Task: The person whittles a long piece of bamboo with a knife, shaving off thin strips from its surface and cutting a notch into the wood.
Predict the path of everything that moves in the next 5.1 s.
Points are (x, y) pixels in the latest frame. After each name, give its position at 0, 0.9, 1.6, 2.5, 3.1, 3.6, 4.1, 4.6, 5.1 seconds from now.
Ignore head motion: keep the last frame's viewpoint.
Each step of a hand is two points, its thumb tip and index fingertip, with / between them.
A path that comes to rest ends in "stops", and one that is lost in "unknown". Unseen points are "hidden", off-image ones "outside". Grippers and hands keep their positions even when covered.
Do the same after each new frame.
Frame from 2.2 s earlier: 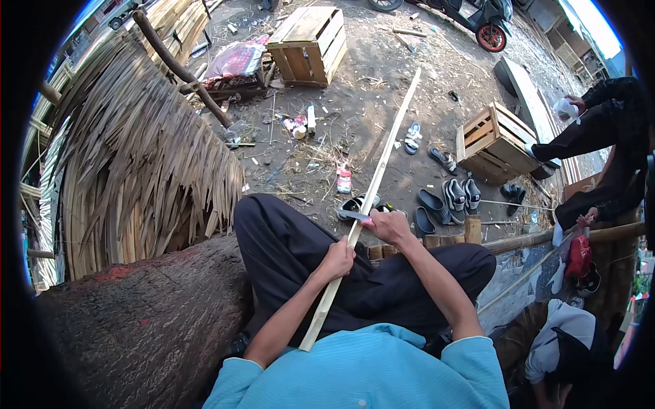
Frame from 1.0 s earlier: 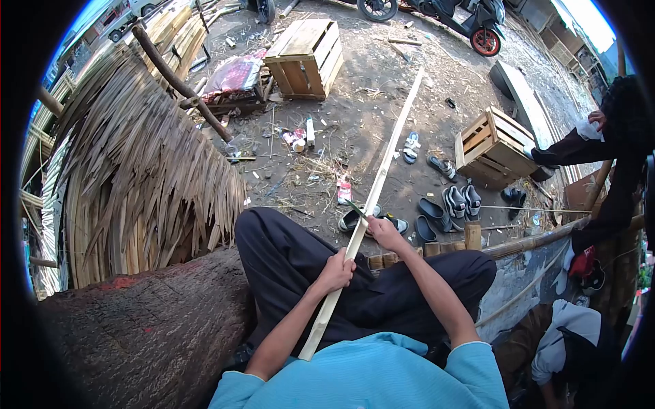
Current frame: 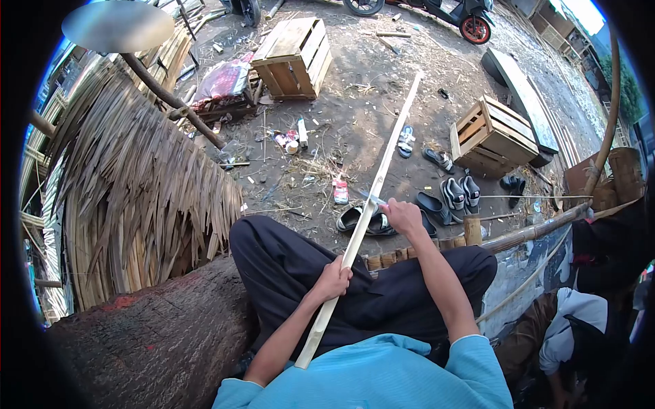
long bamboo strip: (370, 204) (385, 197) (393, 205) (363, 197) (368, 200) (372, 199) (373, 200) (378, 193) (385, 188)
pink-handled knife: (377, 200) (360, 238) (447, 174) (360, 220) (346, 239) (363, 213) (358, 221) (367, 205) (361, 219)
left hand: (349, 268)/(351, 266) (349, 272)/(349, 270) (349, 279)/(353, 275) (343, 255)/(342, 252) (340, 258)/(339, 257) (343, 259)/(341, 257) (343, 259)/(341, 257) stops
right hand: (381, 205)/(394, 209) (367, 240)/(380, 230) (448, 177)/(452, 187) (363, 225)/(374, 227) (352, 244)/(365, 241) (364, 220)/(375, 223) (363, 228)/(376, 228) (371, 212)/(383, 215) (368, 226)/(381, 219)

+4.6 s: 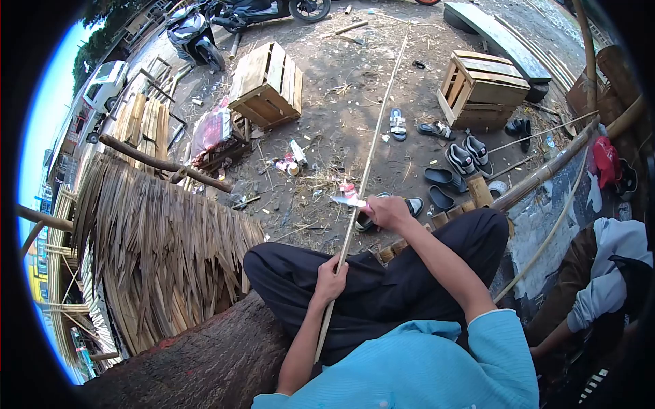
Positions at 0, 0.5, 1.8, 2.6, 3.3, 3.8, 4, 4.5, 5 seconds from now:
long bamboo strip: (362, 188) (368, 182) (376, 178) (378, 177) (379, 179) (391, 174) (382, 181) (369, 179) (368, 180)
pink-handled knife: (356, 203) (355, 218) (356, 213) (381, 167) (364, 202) (434, 138) (427, 146) (381, 169) (388, 162)
right hand: (361, 209)/(376, 207) (363, 222)/(374, 212) (362, 217)/(374, 209) (382, 175)/(397, 177) (369, 207)/(383, 201) (438, 140)/(450, 150) (424, 140)/(427, 153) (387, 166)/(389, 174) (395, 160)/(400, 167)

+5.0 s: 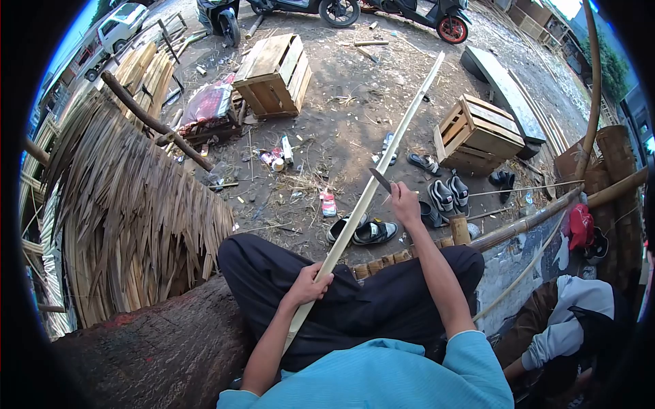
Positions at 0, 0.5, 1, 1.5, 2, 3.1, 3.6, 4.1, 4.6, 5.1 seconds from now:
long bamboo strip: (366, 196) (364, 198) (363, 197) (358, 198) (356, 200) (354, 210) (354, 206) (355, 208) (356, 207) (353, 213)
pink-handled knife: (386, 184) (360, 206) (363, 204) (361, 206) (348, 219) (344, 235) (338, 239) (336, 247) (349, 222) (347, 227)
left hand: (334, 276)/(331, 277) (334, 277)/(334, 273) (335, 276)/(331, 276) (333, 274)/(332, 272) (334, 273)/(330, 274) (332, 269)/(331, 270) (333, 269)/(332, 268) (334, 272)/(333, 263) (336, 268)/(334, 265) (333, 267)/(332, 257)
right hand: (394, 184)/(395, 191) (367, 205)/(369, 208) (370, 204)/(373, 209) (370, 206)/(375, 211) (355, 222)/(362, 225) (352, 235)/(357, 238) (345, 241)/(352, 244) (331, 257)/(334, 256) (352, 228)/(359, 230) (354, 230)/(359, 235)

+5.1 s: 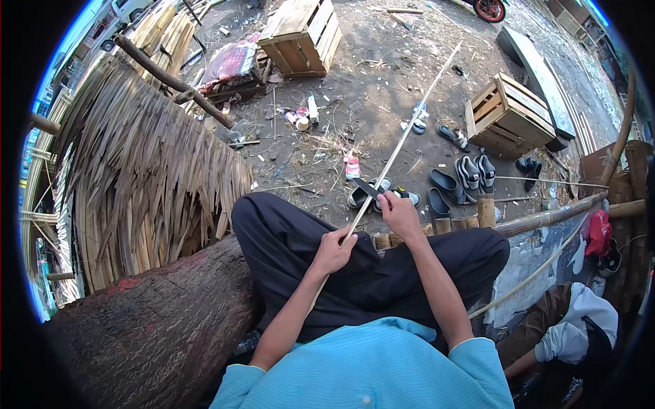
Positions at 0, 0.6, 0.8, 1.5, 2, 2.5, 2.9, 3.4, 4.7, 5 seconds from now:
long bamboo strip: (381, 178) (378, 177) (378, 170) (376, 171) (377, 171) (375, 170) (379, 164) (381, 167) (388, 161) (392, 163)
pink-handled knife: (374, 193) (362, 207) (376, 185) (360, 206) (353, 216) (368, 191) (357, 212) (402, 159) (386, 174) (402, 159)
left hand: (355, 235)/(354, 223) (350, 233)/(354, 238) (348, 231)/(350, 240) (349, 232)/(351, 237) (350, 231)/(352, 235) (350, 231)/(353, 234) (349, 234)/(353, 236) (350, 239)/(351, 241) stops
right hand: (380, 196)/(385, 203) (370, 208)/(378, 214) (383, 189)/(389, 196) (370, 212)/(373, 209) (360, 221)/(373, 218) (370, 199)/(383, 200) (363, 217)/(376, 214) (404, 165)/(413, 172) (389, 180)/(401, 182) (402, 165)/(411, 171)

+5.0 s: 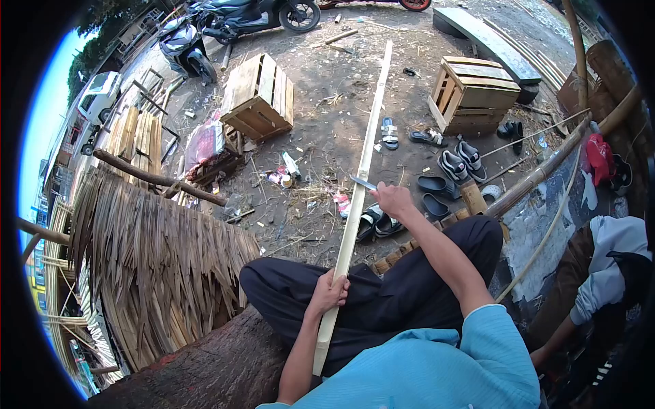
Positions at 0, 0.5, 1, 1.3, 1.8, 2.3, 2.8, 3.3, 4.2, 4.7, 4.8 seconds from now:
long bamboo strip: (358, 195) (358, 193) (343, 198) (336, 198) (335, 197) (340, 198) (341, 200) (338, 200) (346, 196) stops
pink-handled knife: (369, 186) (352, 223) (341, 265) (344, 234) (345, 261) (350, 226) (342, 258) (346, 225) (368, 192) stops
left hand: (346, 276)/(348, 277) (346, 275)/(348, 277) (342, 272)/(345, 273) (337, 265)/(342, 268) (337, 271)/(340, 272) (339, 273)/(341, 275) (342, 273)/(344, 274) (342, 271)/(342, 273) (344, 277)/(345, 276) stops
right hand: (371, 192)/(383, 194) (358, 224)/(367, 220) (348, 267)/(356, 261) (348, 239)/(361, 234) (350, 260)/(362, 249) (353, 231)/(367, 226) (347, 253)/(360, 244) (348, 229)/(361, 226) (369, 196)/(381, 199) (363, 208)/(375, 207) (371, 197)/(382, 200)

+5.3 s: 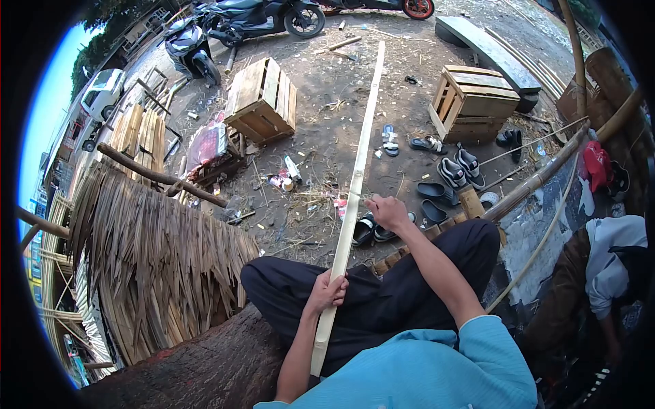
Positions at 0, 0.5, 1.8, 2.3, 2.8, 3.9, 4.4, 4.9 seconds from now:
long bamboo strip: (354, 196) (358, 195) (346, 205) (346, 212) (351, 207) (342, 232) (344, 235) (361, 240)
pink-handled knife: (364, 199) (398, 188) (339, 272) (341, 258) (355, 229) (348, 236) (350, 233) (355, 233)
left hand: (344, 277)/(346, 276) (345, 277)/(347, 276) (347, 272)/(347, 277) (347, 273)/(349, 278) (348, 274)/(349, 279) (346, 267)/(346, 270) (331, 261)/(351, 261) (349, 321)/(364, 310)
right hand: (366, 201)/(376, 205) (389, 187)/(395, 197) (346, 271)/(360, 265) (346, 256)/(361, 253) (354, 229)/(367, 231) (351, 237)/(361, 237) stops

